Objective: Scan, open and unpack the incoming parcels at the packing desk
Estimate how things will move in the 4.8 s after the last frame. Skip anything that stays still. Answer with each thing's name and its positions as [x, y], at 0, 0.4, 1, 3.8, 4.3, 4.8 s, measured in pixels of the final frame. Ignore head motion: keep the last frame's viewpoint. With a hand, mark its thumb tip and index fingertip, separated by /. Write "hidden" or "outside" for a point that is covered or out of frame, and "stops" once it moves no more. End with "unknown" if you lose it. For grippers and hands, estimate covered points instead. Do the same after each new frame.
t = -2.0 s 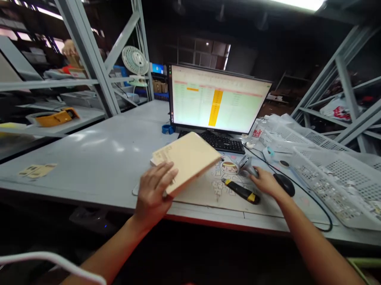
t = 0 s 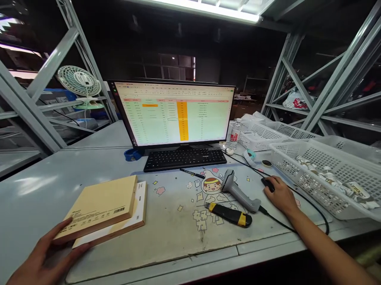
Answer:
flat tan product box: hidden [101, 207] [113, 203] [129, 213] [107, 218] [157, 215]

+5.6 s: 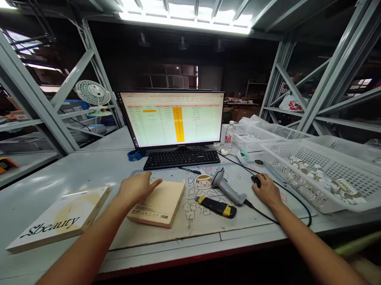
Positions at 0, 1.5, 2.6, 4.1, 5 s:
left hand: [162, 179]/[151, 181] [212, 168]/[208, 156] [209, 163]/[201, 153] [212, 163]/[209, 156] unknown
right hand: [256, 183]/[255, 178] [258, 184]/[256, 178] [257, 183]/[255, 178] [256, 183]/[254, 177] [253, 188]/[249, 173]

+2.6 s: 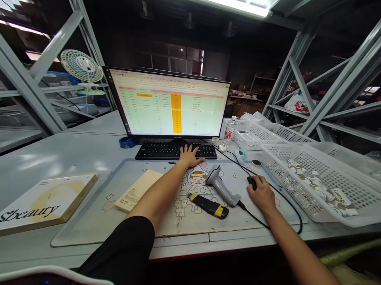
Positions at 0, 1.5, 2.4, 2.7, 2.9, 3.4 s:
flat tan product box: [138, 190] [138, 190] [138, 190] [138, 190] [155, 198] [130, 225]
left hand: [205, 159]/[197, 147] [208, 159]/[205, 152] unknown
right hand: [252, 184]/[250, 178] [251, 184]/[249, 178] [248, 189]/[245, 173] [247, 187]/[246, 175] [248, 185]/[250, 177] [248, 180]/[251, 168]

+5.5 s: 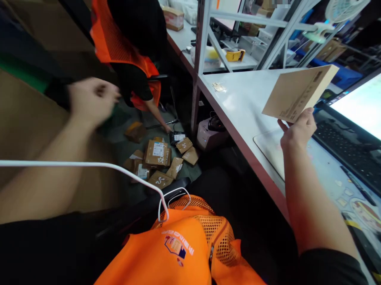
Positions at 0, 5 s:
right hand: [311, 109]/[299, 106] [252, 146]/[258, 123]

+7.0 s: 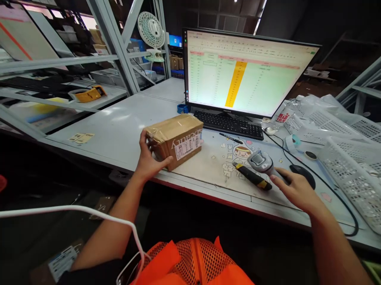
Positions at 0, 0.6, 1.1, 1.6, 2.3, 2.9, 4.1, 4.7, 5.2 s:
gray barcode scanner: [266, 166] [246, 175] [263, 153] [270, 160] stops
taped brown cardboard parcel: [175, 140] [191, 143] [185, 146] [183, 145] [186, 146] [187, 146] [189, 149] [192, 152] [192, 153]
yellow and black utility knife: [252, 177] [252, 177] [252, 177] [252, 177] [252, 177] [252, 177] [231, 153] [231, 162] [236, 162]
left hand: [174, 158]/[145, 128] [183, 158]/[160, 130] [175, 154]/[166, 134] [175, 155]/[168, 139] [174, 153]/[166, 137] [175, 153]/[166, 135] [176, 161]/[177, 145] [177, 163]/[178, 145] [174, 168]/[170, 139]
right hand: [270, 175]/[268, 170] [256, 185]/[250, 171] [260, 159]/[267, 156] [239, 140]/[248, 130] [233, 137]/[243, 128] [221, 139]/[222, 138] [227, 139]/[227, 148] [223, 145]/[228, 157] [224, 147]/[229, 156]

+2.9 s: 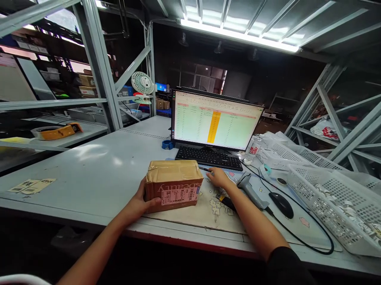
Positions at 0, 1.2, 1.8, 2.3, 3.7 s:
taped brown cardboard parcel: [174, 184] [177, 188] [180, 191] [181, 193] [156, 184]
yellow and black utility knife: [226, 201] [220, 188] [223, 198] [227, 194] [192, 165]
left hand: [161, 195]/[151, 174] [164, 205]/[163, 184] [164, 206]/[165, 185] [161, 213]/[156, 178] [147, 200]/[143, 184]
right hand: [207, 174]/[208, 172] [214, 174]/[215, 183] [212, 182]/[217, 192] [213, 183]/[218, 191] [188, 167]/[185, 165]

